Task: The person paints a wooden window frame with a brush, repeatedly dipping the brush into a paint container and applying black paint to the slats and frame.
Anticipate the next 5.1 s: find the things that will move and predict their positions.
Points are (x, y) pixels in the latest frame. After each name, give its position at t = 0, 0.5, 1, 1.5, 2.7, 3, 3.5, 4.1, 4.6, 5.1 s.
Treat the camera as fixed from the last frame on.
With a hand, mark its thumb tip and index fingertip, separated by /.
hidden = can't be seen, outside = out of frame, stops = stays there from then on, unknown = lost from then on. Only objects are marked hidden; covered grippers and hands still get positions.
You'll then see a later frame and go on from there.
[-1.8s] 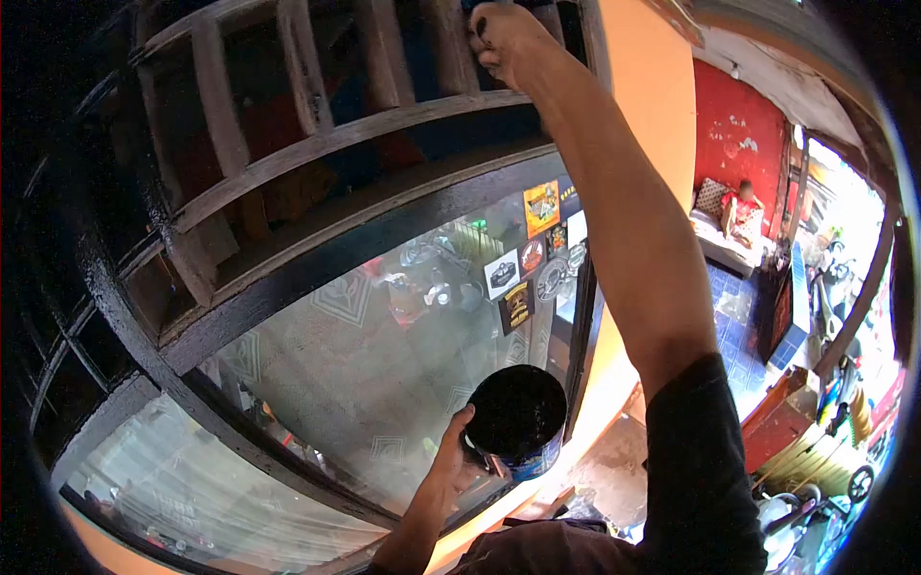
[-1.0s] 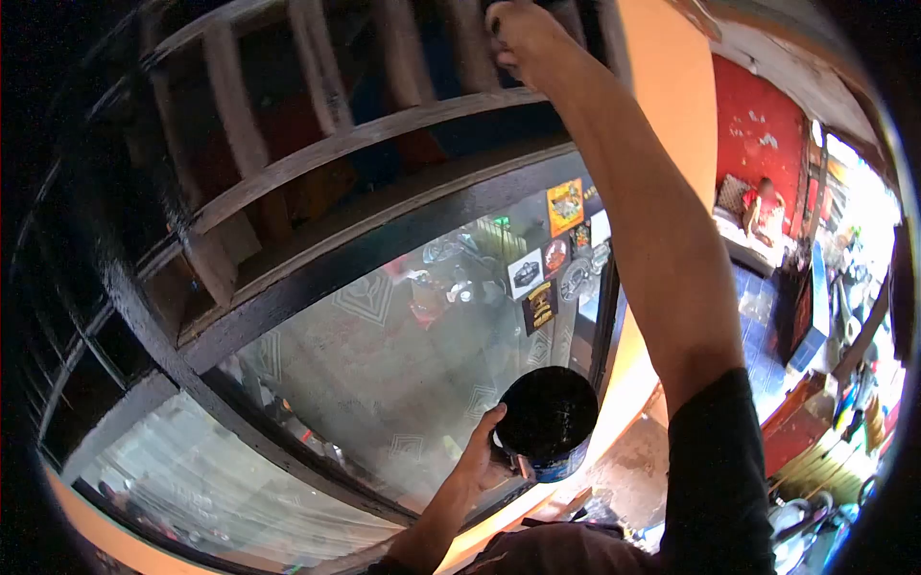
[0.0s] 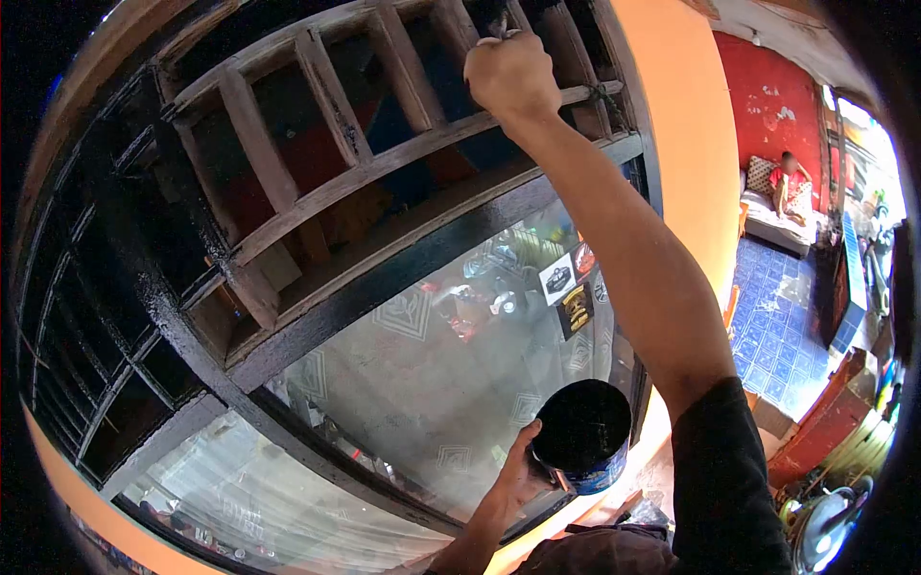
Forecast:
blue paint can: (581, 437) (584, 434) (591, 437) (603, 433) (624, 410) (612, 418) (608, 424) (615, 419) (612, 421) (623, 419)
small paintbrush: (499, 27) (516, 6) (559, 9) (608, 16) (659, 354) (633, 386) hidden hidden (614, 402) (654, 373)
left hand: (537, 418)/(566, 419) (536, 419)/(565, 420) (546, 419)/(575, 420) (560, 417)/(589, 417) (589, 397)/(609, 396) (572, 415)/(579, 420) (577, 418)/(574, 423) (582, 414)/(582, 419) (584, 410)/(592, 417) (593, 407)/(599, 416)
right hand: (491, 43)/(497, 53) (500, 29)/(504, 42) (531, 23)/(532, 24) (612, 30)/(613, 58) (670, 352)/(675, 340) (640, 382)/(645, 376) (613, 416)/(614, 411) (619, 407)/(618, 398) (621, 398)/(628, 391) (664, 370)/(670, 364)

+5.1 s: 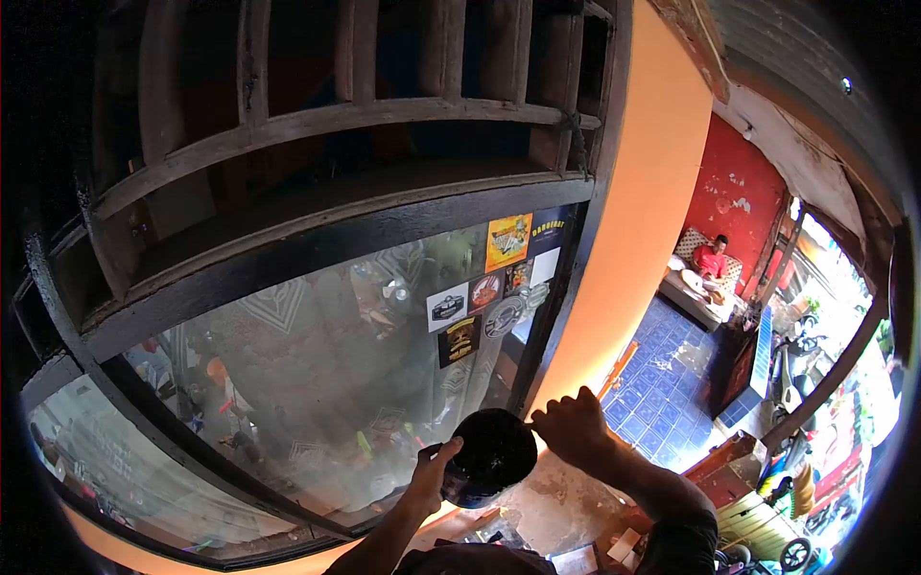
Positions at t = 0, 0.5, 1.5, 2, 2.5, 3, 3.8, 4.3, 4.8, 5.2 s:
blue paint can: (488, 459) (521, 437) (566, 373) (570, 339) (556, 364) (556, 378) (562, 380) (550, 378) (555, 381) (558, 381)
small paintbrush: (530, 425) (577, 414) (632, 342) (635, 207) (622, 87) (619, 70) (604, 68) (596, 67) (628, 80) (612, 68)
left hand: (458, 442)/(463, 448) (488, 417)/(500, 420) (529, 334)/(535, 348) (530, 289)/(539, 314) (518, 322)/(524, 342) (517, 341)/(526, 354) (524, 347)/(528, 358) (508, 350)/(526, 356) (519, 350)/(522, 361) (518, 353)/(523, 360)
right hand: (542, 426)/(549, 421) (575, 407)/(583, 405) (655, 336)/(645, 339) (675, 230)/(666, 217) (622, 96)/(629, 94) (624, 82)/(621, 78) (602, 65)/(609, 66) (586, 70)/(596, 66) (609, 78)/(621, 81) (606, 77)/(614, 87)

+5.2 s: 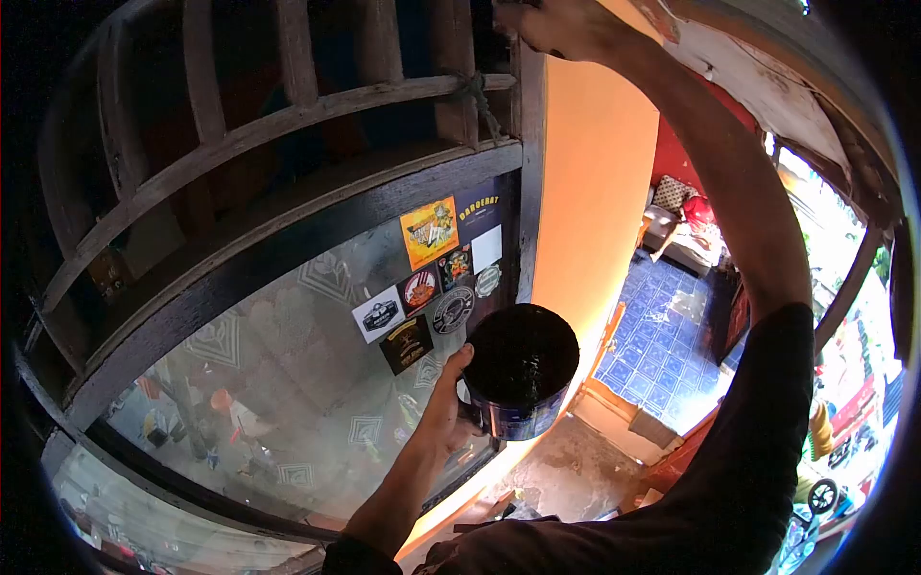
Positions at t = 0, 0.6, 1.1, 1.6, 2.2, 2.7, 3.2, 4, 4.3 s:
blue paint can: (520, 371) (516, 370) (512, 377) (510, 382) (523, 388) (523, 392) (521, 396) (507, 398) (505, 398)
small paintbrush: (507, 14) (507, 28) (514, 39) (542, 29) (522, 24) (524, 47) (502, 26) (523, 33) outside
left hand: (466, 350)/(482, 352) (464, 345)/(487, 349) (462, 354)/(491, 357) (461, 357)/(491, 362) (476, 364)/(503, 365) (476, 368)/(504, 369) (472, 371)/(505, 373) (461, 375)/(492, 377) (459, 375)/(491, 375)
right hand: (501, 25)/(516, 35) (514, 31)/(522, 42) (523, 20)/(523, 23) (557, 2)/(557, 5) outside/(530, 6) (542, 16)/(536, 27) (515, 25)/(511, 28) (537, 19)/(525, 20) (519, 2)/outside

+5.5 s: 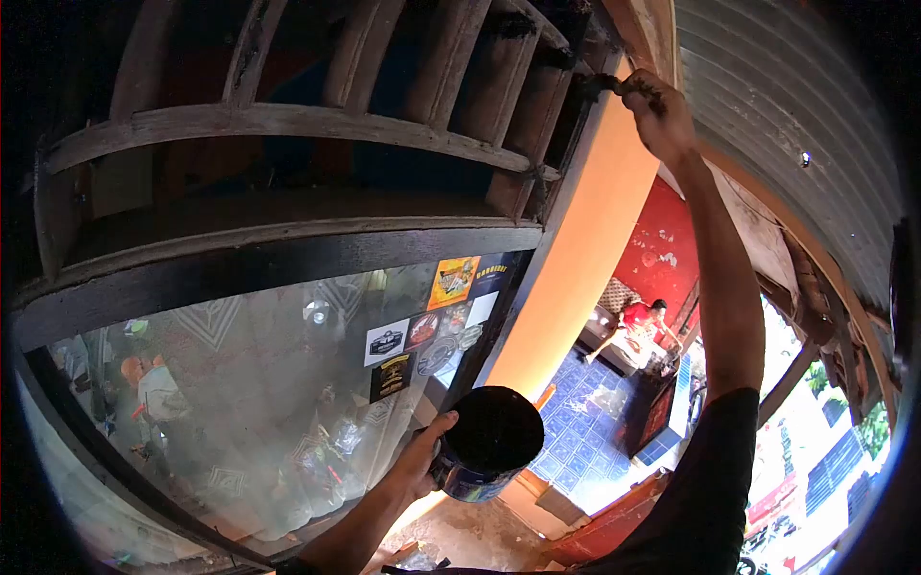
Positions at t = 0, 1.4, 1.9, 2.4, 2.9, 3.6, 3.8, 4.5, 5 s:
blue paint can: (486, 443) (486, 429) (484, 427) (534, 359) (543, 326) (537, 334) stops
small paintbrush: (616, 85) hidden hidden (594, 319) (612, 229) (595, 191) (612, 129) (619, 107) (607, 127)
left hand: (454, 415)/(469, 421) (464, 421)/(437, 421) (469, 420)/(439, 425) (511, 322)/(506, 330) (516, 264)/(499, 295) (510, 275)/(491, 302) (504, 281)/(490, 307) (502, 281)/(500, 301) (508, 287)/(513, 306)
right hand: (625, 101)/(619, 94) (497, 437)/(495, 430) (506, 417)/(511, 403) (579, 310)/(593, 308) (642, 220)/(633, 221) (600, 192)/(606, 191) (617, 132)/(620, 129) (623, 115)/(625, 110) (622, 122)/(620, 123)

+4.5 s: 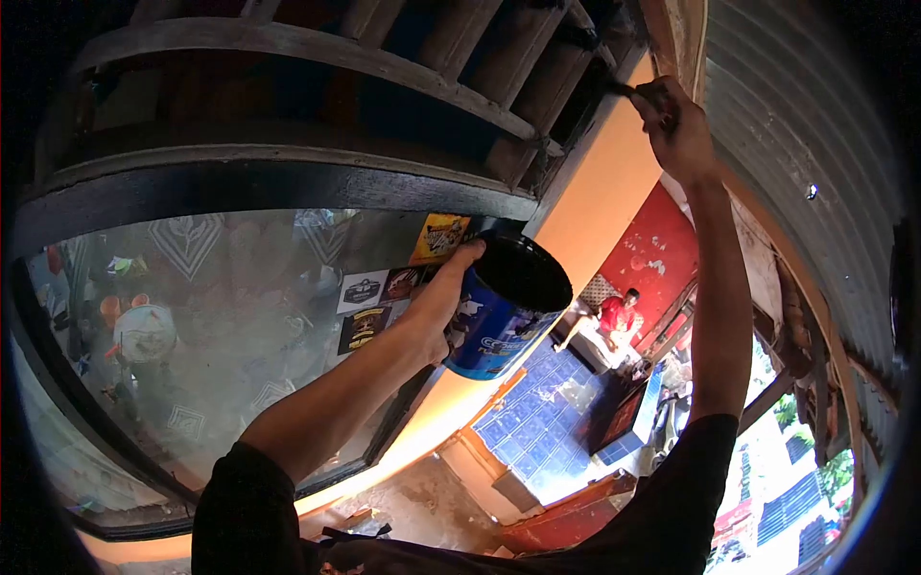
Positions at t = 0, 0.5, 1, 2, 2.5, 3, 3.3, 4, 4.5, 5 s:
blue paint can: (507, 305) (510, 303) (509, 313) (505, 314) (503, 320) (501, 327) (499, 326) (502, 331) (508, 339) (501, 340)
small paintbrush: (633, 95) (618, 112) (600, 140) (623, 93) (596, 135) (589, 163) (612, 111) (632, 91) (575, 201) (591, 174)
left hand: (488, 242)/(483, 266) (494, 250)/(495, 274) (487, 264)/(486, 285) (486, 272)/(482, 294) (484, 275)/(481, 298) (477, 284)/(460, 315) (475, 283)/(449, 318) (481, 290)/(476, 312) (488, 297)/(480, 321) (477, 302)/(472, 322)
right hand: (636, 103)/(639, 99) (633, 109)/(631, 110) (607, 132)/(610, 132) (637, 93)/(644, 98) (607, 124)/(610, 118) (593, 162)/(604, 161) (621, 115)/(630, 126) (633, 99)/(638, 113) (593, 189)/(602, 189) (594, 180)/(594, 167)

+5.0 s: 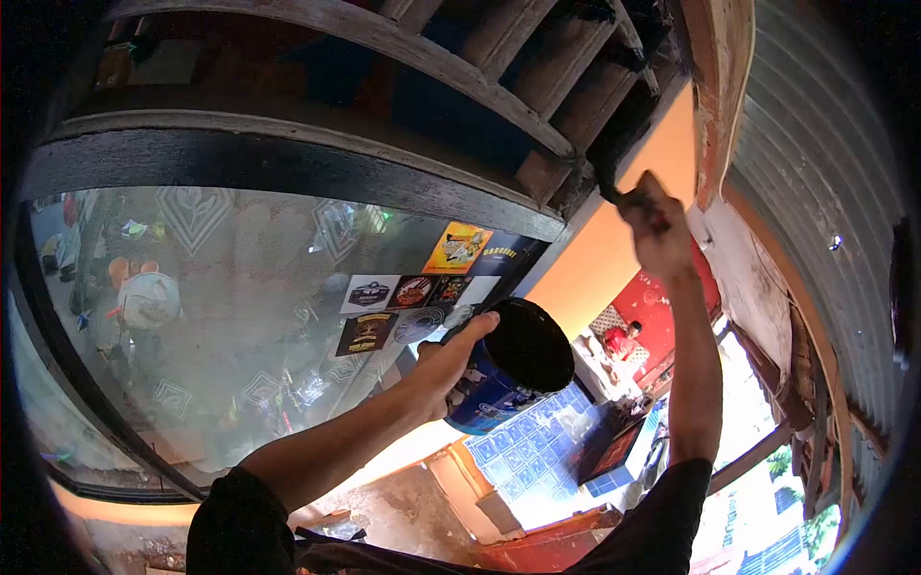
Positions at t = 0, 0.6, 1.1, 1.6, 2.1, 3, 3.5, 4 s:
blue paint can: (509, 365) (504, 363) (504, 365) (506, 373) (508, 380) (484, 387) (475, 386) (469, 385)
small paintbrush: (626, 201) (651, 159) (621, 208) (671, 141) (668, 150) (627, 237) (674, 165) (618, 235)
left hand: (490, 323)/(481, 342) (490, 320)/(476, 338) (489, 319)/(484, 340) (489, 327)/(481, 342) (488, 330)/(476, 349) (458, 337)/(454, 352) (444, 337)/(449, 354) (441, 337)/(442, 353)
right hand: (628, 209)/(629, 195) (662, 152)/(672, 163) (641, 197)/(650, 204) (673, 149)/(677, 156) (669, 151)/(673, 155) (633, 241)/(637, 236) (659, 176)/(670, 170) (628, 238)/(631, 227)

